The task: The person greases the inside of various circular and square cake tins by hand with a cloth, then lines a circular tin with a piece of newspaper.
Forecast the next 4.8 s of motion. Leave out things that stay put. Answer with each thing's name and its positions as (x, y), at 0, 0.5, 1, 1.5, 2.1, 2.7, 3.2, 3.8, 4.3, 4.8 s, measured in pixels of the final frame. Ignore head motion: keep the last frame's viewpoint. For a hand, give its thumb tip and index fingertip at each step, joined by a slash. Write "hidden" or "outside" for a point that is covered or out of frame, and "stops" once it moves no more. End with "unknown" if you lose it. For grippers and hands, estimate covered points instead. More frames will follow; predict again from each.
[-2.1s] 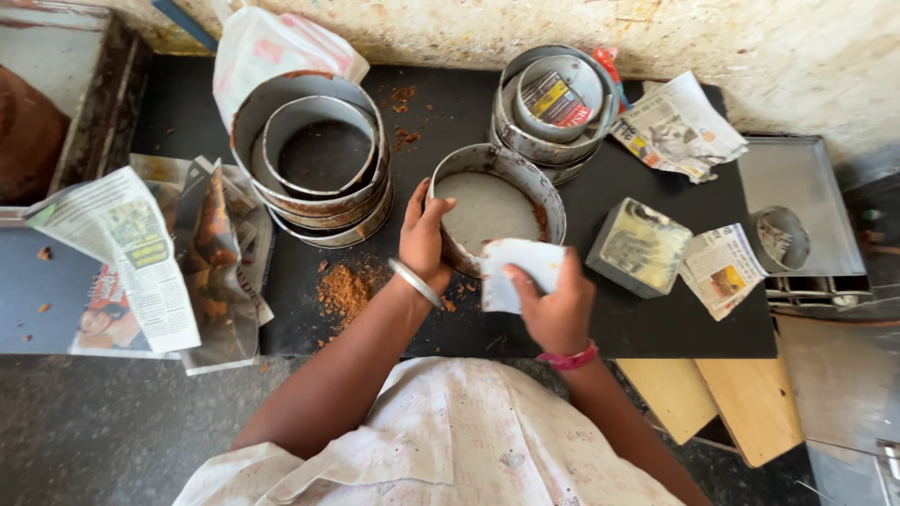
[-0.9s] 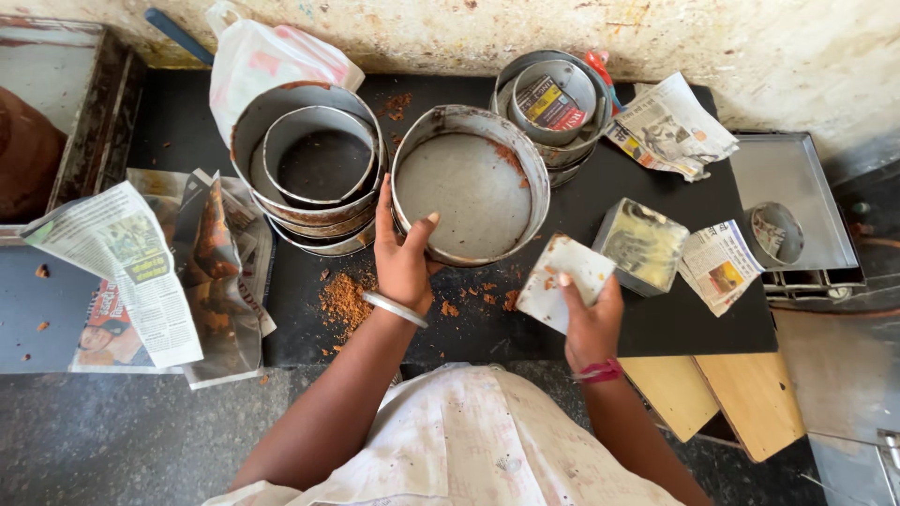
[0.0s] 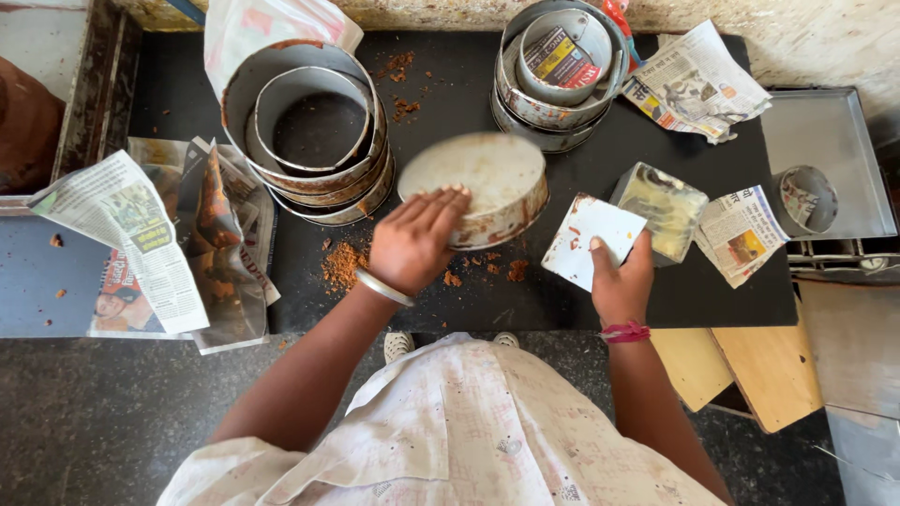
round metal cake tin: (474, 190) (382, 169) (353, 174) (316, 150) (347, 155) (319, 151) (334, 161) (271, 155) (233, 147) (243, 144)
white square plastic scraper: (592, 242) (570, 234) (584, 158) (539, 207) (452, 223) (479, 233) (439, 287) (464, 259) (461, 169) (534, 197)
left hand: (449, 226)/(466, 190) (369, 235)/(321, 185) (325, 225)/(281, 170) (271, 207)/(235, 154) (290, 200)/(263, 139) (278, 185)/(238, 137) (291, 191)/(259, 142) (233, 190)/(189, 149) (195, 197)/(144, 154) (204, 191)/(154, 151)
right hand: (598, 240)/(617, 225) (572, 255)/(579, 240) (583, 197)/(604, 168) (555, 213)/(570, 203) (462, 241)/(476, 223) (492, 265)/(514, 252) (458, 296)/(483, 281) (475, 269)/(502, 254) (466, 174)/(484, 155) (532, 200)/(552, 188)

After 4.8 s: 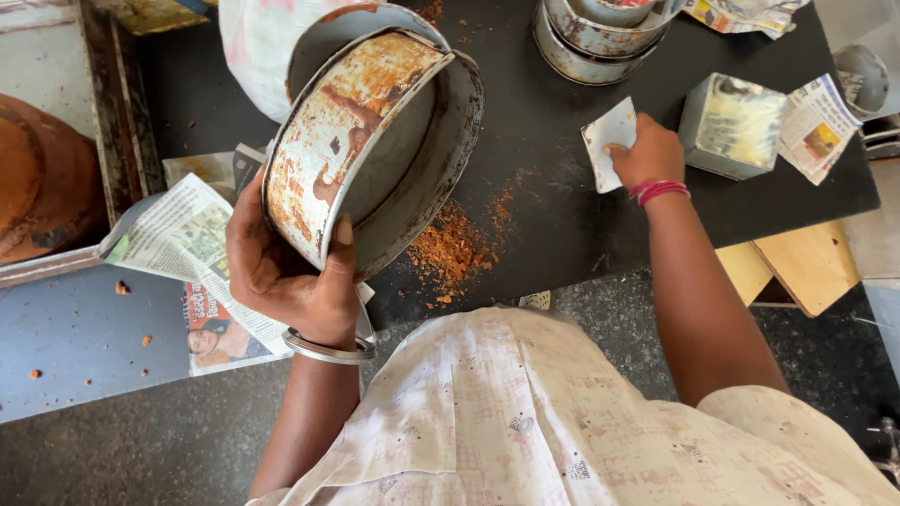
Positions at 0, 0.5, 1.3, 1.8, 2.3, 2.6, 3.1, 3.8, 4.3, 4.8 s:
round metal cake tin: (371, 155) (400, 155) (408, 163) (419, 154) (554, 204) (575, 200) (595, 202) (594, 196) (587, 172) (589, 170)
white square plastic scraper: (610, 143) (585, 140) (486, 228) (505, 201) (718, 195) (712, 217) (761, 79) (701, 62) stops
left hand: (341, 219)/(262, 184) (363, 217)/(291, 180) (373, 218)/(302, 169) (384, 222)/(311, 172) (499, 189)/(486, 181) (517, 176)/(499, 152) (547, 234)/(559, 183) (535, 221)/(546, 152) (538, 146)/(537, 123) (541, 144)/(537, 126)
right hand: (601, 147)/(620, 130) (588, 144)/(609, 123) (494, 232)/(510, 206) (511, 204)/(519, 188) (723, 195)/(735, 185) (731, 216)/(731, 210) (785, 99)/(784, 78) (723, 201)/(705, 171) (771, 167)/(733, 159) (732, 182)/(718, 176)

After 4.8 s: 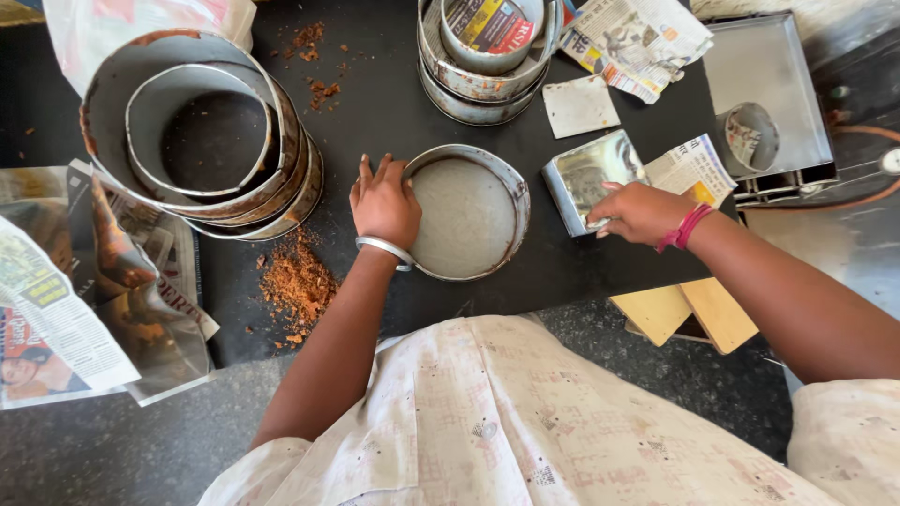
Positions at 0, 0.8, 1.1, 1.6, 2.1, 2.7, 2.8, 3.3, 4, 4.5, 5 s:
round metal cake tin: (461, 211) (463, 214) (463, 215) (462, 214) (463, 214) (462, 203) (461, 187) (447, 181) (431, 177) stops
left hand: (407, 182)/(404, 163) (402, 176)/(403, 170) (403, 178)/(409, 174) (405, 176)/(407, 169) (405, 176)/(407, 170) (411, 161)/(421, 136) (431, 161)/(452, 129) (445, 170)/(471, 140) (408, 168)/(441, 132) stops
right hand: (602, 231)/(590, 224) (468, 237)/(445, 216) (469, 205)/(442, 185) (490, 210)/(467, 185) (483, 224)/(469, 203) (522, 205)/(502, 219) (529, 200)/(519, 235) (462, 237)/(474, 236) (433, 238)/(439, 233) (449, 219)/(455, 229) (447, 226)/(456, 241)

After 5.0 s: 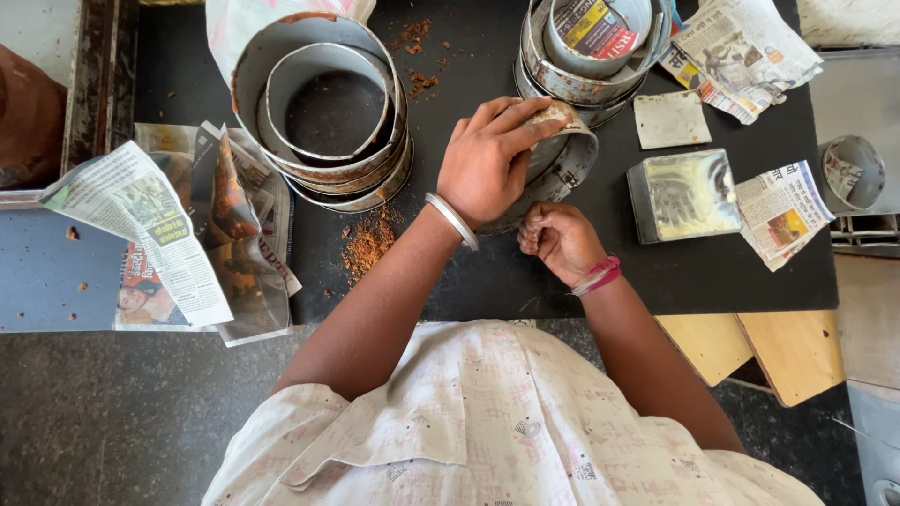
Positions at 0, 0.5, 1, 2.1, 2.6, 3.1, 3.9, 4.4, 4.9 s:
round metal cake tin: (539, 163) (538, 167) (549, 172) (536, 170) (554, 170) (534, 168) (559, 173) (568, 162) (574, 154)
left hand: (519, 154)/(560, 121) (534, 155)/(564, 124) (568, 139)/(582, 126) (530, 149)/(561, 109) (568, 144)/(606, 121) (570, 114)/(553, 92) (568, 172)/(592, 115) (603, 160)/(632, 108) (612, 142)/(632, 95)
right hand: (537, 215)/(544, 230) (541, 212)/(553, 241) (475, 254)/(479, 225) (481, 245)/(475, 234) (482, 255)/(479, 222) (500, 240)/(493, 231) (491, 238)/(486, 233) (544, 219)/(544, 203) (518, 222)/(519, 203)

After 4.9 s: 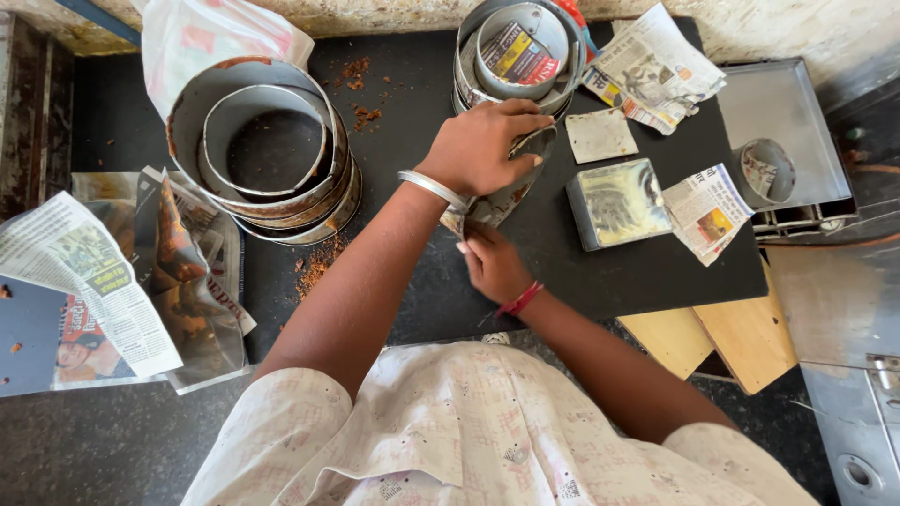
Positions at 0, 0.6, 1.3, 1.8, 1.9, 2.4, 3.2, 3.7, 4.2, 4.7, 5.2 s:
round metal cake tin: (502, 176) (481, 179) (478, 204) (480, 182) (483, 190) (481, 189) (489, 172) (481, 176) (507, 187) (565, 169) (604, 149)
left hand: (533, 163)/(548, 120) (505, 147)/(523, 120) (490, 174)/(513, 139) (495, 159)/(500, 120) (503, 147)/(504, 105) (488, 154)/(522, 119) (486, 153)/(516, 116) (485, 160)/(515, 118) (481, 179)/(513, 132) stops
right hand: (463, 245)/(463, 226) (465, 244)/(455, 238) (469, 263)/(454, 249) (478, 247)/(475, 244) (484, 253)/(479, 249) (494, 231)/(480, 216) (606, 193)/(622, 191) (594, 199)/(600, 165) (771, 137)/(661, 117) (629, 237)/(669, 203) (663, 261)/(675, 250)

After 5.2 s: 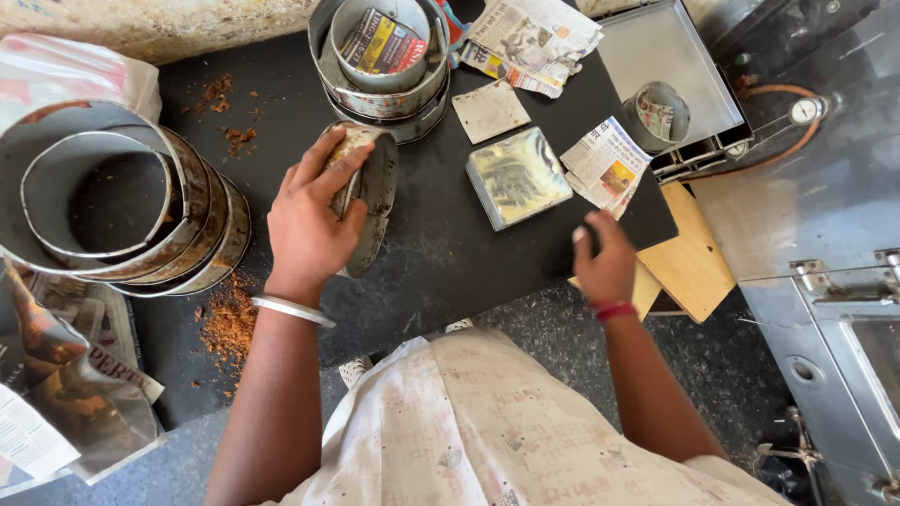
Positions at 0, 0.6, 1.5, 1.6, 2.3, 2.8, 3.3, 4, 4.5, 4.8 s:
round metal cake tin: (359, 198) (360, 229) (361, 141) (357, 148) (305, 303) (228, 380) stops
torn newspaper sheet with grey photo: (533, 41) (533, 41) (528, 38) (527, 42) (413, 163) (323, 307) (321, 275) (352, 287) (355, 290) (345, 292)
left hand: (354, 207)/(369, 147) (344, 214)/(355, 151) (358, 228)/(360, 164) (357, 230)/(358, 165) (309, 285)/(290, 255) (310, 286)/(300, 287) (290, 262)/(304, 247) (353, 326)/(285, 242) (352, 327)/(336, 324) (350, 310)/(362, 287)
right hand: (580, 232)/(589, 218) (589, 188)/(596, 172) (531, 83)/(537, 65) (536, 71)/(537, 62) (456, 213)/(457, 209) (373, 314)/(373, 304) (412, 261)/(429, 210) (434, 263)/(428, 216) (424, 281)/(419, 267) (393, 295)/(377, 266)

